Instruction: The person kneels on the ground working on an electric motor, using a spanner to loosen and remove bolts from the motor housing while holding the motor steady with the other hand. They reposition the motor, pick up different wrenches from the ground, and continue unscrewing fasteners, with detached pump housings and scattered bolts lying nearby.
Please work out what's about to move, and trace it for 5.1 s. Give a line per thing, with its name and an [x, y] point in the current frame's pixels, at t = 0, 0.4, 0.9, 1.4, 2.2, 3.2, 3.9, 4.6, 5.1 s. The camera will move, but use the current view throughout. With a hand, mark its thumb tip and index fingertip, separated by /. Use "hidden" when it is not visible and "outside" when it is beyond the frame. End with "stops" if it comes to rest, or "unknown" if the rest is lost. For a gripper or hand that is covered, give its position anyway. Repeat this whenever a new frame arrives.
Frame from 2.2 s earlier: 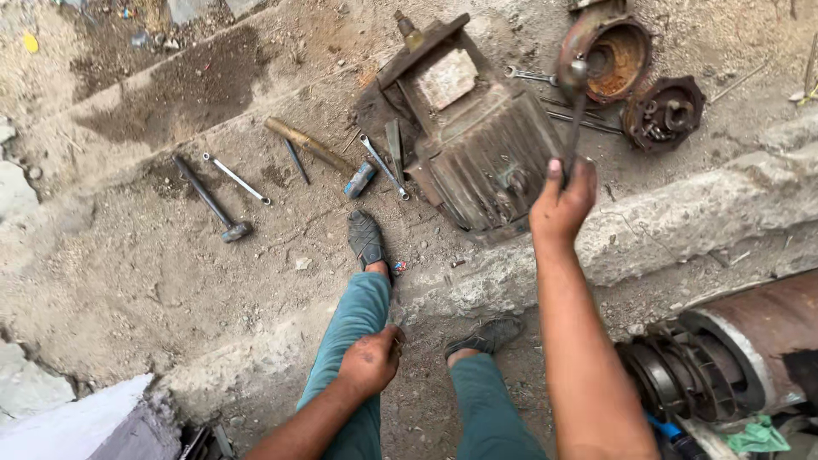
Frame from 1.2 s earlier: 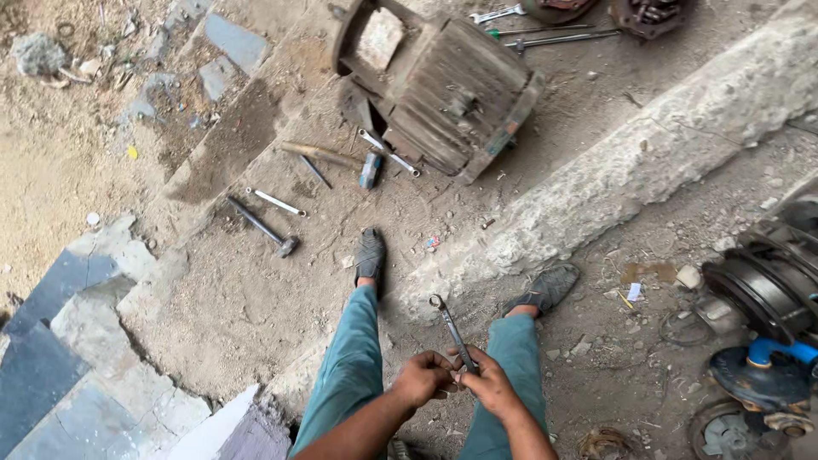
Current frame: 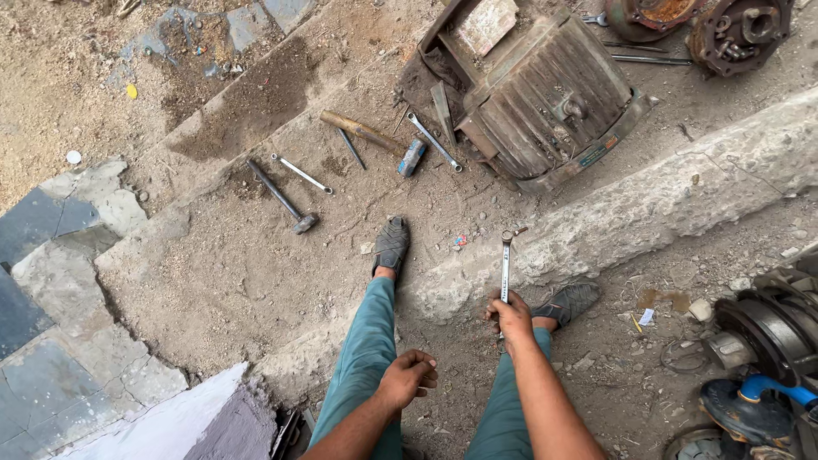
steel double-ended ring spanner: [505, 284] [584, 259] [593, 299] [631, 332] [601, 332] [573, 386] [535, 433] [654, 442] [629, 414]
left hand: [431, 363]/[431, 364] [426, 353]/[426, 354] [502, 238]/[480, 206] [576, 135]/[511, 104] [575, 134]/[511, 121] [472, 407]/[459, 394] [520, 418]/[517, 421] outside [501, 459]/[497, 456]
right hand: [494, 300]/[492, 294] [562, 267]/[566, 257] [578, 311]/[583, 302] [624, 347]/[625, 338] [598, 349]/[596, 338] [566, 406]/[571, 395] [548, 459]/[551, 451] outside/[656, 437] [651, 444]/[646, 430]

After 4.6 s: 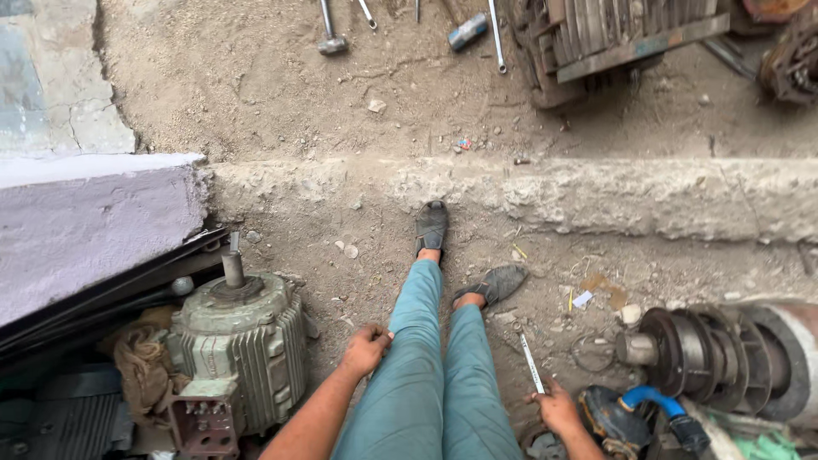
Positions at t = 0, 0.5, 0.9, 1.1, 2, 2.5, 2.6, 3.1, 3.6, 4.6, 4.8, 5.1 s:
steel double-ended ring spanner: [533, 369] [529, 324] [571, 240] [570, 270] [642, 110] [654, 153] [645, 151] [587, 126] [552, 142] [509, 125] [526, 149] [553, 219]
left hand: [392, 334]/[388, 337] [394, 316]/[391, 317] [424, 273]/[418, 267] [444, 257]/[437, 253] [636, 28]/outside [601, 43]/[568, 12] [601, 37]/outside [612, 22]/outside [619, 7]/outside [609, 1]/outside [616, 3]/outside [627, 6]/outside
right hand: [530, 388]/[536, 369] [535, 353]/[536, 344] [557, 260]/[551, 267] [560, 278]/[560, 283] [637, 116]/[629, 131] [644, 150]/[634, 164] [633, 151]/[621, 161] [572, 119]/[566, 125] [549, 132]/[546, 131] [503, 115]/[507, 112] [518, 148]/[522, 145] [536, 218]/[555, 218]

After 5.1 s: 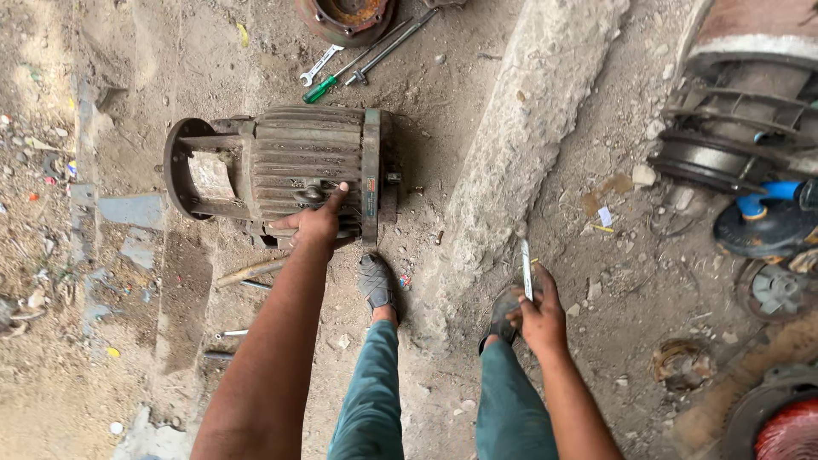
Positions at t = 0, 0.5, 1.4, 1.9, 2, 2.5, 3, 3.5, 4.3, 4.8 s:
steel double-ended ring spanner: [527, 279] [507, 271] [452, 239] [404, 240] [402, 242] [393, 241] [389, 249] [390, 249] [393, 244] hidden
left hand: [347, 185]/[268, 227] [343, 180]/[274, 224] [335, 212]/[275, 207] [351, 174]/[273, 214] [352, 175]/[273, 214] [355, 174]/[278, 211] [358, 173]/[280, 211] [360, 176]/[283, 215] [365, 170]/[289, 213] [368, 167]/[291, 206]
right hand: [519, 297]/[525, 275] [484, 263]/[485, 264] [453, 226]/[438, 232] [392, 243]/[397, 218] [392, 247]/[396, 220] [382, 254]/[382, 221] [380, 273]/[390, 229] [384, 268]/[385, 260] [378, 258]/[390, 255] [379, 259]/[384, 256]

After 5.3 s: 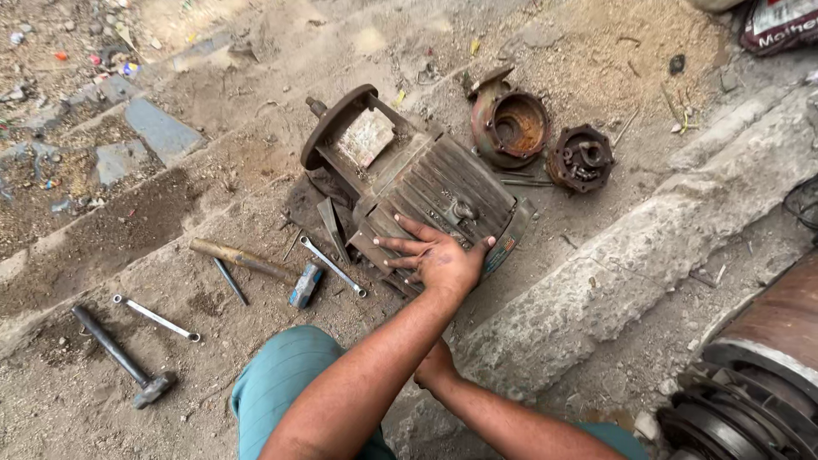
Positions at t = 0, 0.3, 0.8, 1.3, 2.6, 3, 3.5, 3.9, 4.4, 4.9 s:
left hand: [493, 240]/[393, 222] [493, 238]/[391, 222] [498, 239]/[399, 221] [498, 239]/[400, 221] [483, 234]/[385, 215] [477, 239]/[381, 219] [474, 239]/[377, 221] [483, 241]/[386, 220] [486, 240]/[388, 220] [489, 243]/[392, 222]
right hand: [402, 345]/[408, 342] [398, 352]/[405, 340] [405, 354]/[415, 348] [404, 352]/[415, 353] [391, 321]/[391, 319] [411, 344]/[414, 336] [390, 350]/[396, 339] [383, 343]/[389, 326] [385, 343]/[395, 332] [393, 348]/[404, 342]

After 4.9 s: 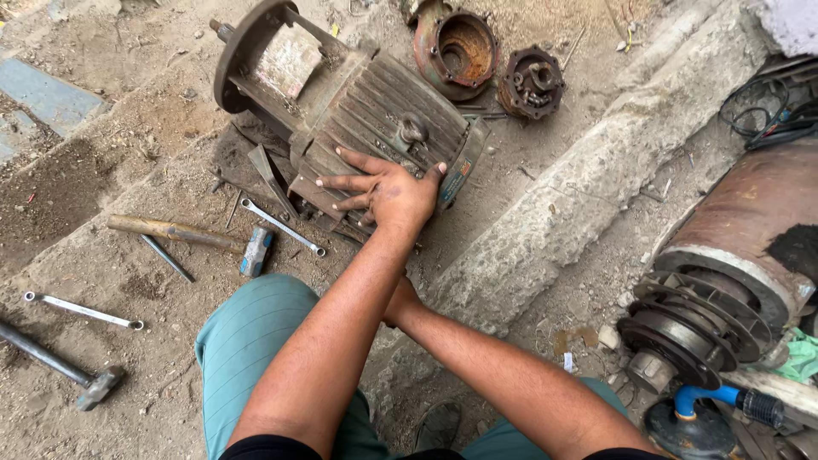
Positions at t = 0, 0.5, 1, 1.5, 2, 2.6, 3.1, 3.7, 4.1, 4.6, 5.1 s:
steel double-ended ring spanner: hidden [396, 267] [393, 279] [392, 279] [394, 281] [392, 285] [391, 287] [371, 290] [367, 279] [378, 266] [418, 276]
left hand: [443, 167]/[336, 156] [422, 170]/[380, 87] [424, 135]/[408, 97] [425, 138]/[407, 99] [427, 134]/[409, 101] [429, 135]/[413, 104] [431, 131]/[413, 102] [425, 135]/[409, 100] [421, 136]/[406, 99] [419, 134]/[407, 100] [417, 129]/[406, 98]
right hand: [359, 295]/[370, 288] [367, 294]/[398, 274] [374, 302]/[399, 283] [374, 302]/[397, 285] [377, 305]/[396, 289] [374, 309]/[391, 292] [369, 312]/[392, 287] [354, 296]/[373, 284] [353, 270]/[365, 280] [357, 252]/[359, 273] [408, 277]/[413, 258]

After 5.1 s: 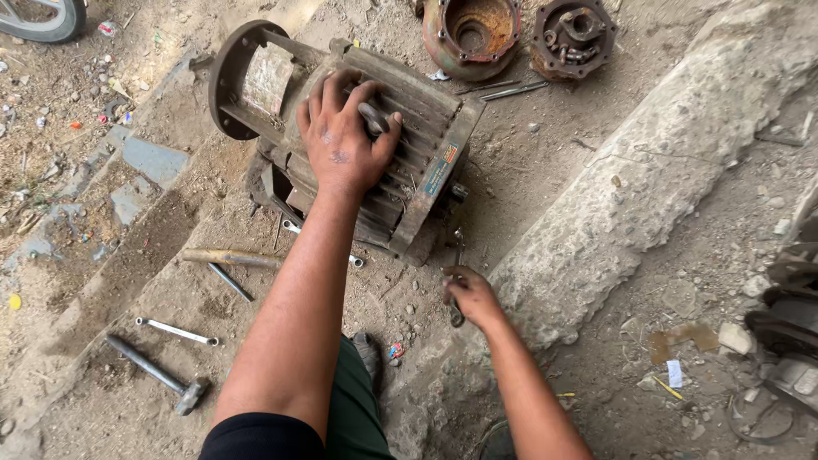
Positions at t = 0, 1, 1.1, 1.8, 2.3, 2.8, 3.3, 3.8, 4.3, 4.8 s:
steel double-ended ring spanner: [456, 277] [431, 292] [431, 286] [448, 263] [437, 268] [420, 264] [391, 282] [395, 287] [391, 294] [414, 292]
right hand: [443, 279]/[451, 258] [420, 269]/[420, 265] [418, 264]/[419, 260] [430, 250]/[426, 249] [418, 251]/[417, 250] [413, 266]/[412, 254] [377, 310]/[382, 292] [382, 322]/[381, 314] [373, 329]/[375, 320] [392, 330]/[394, 334]

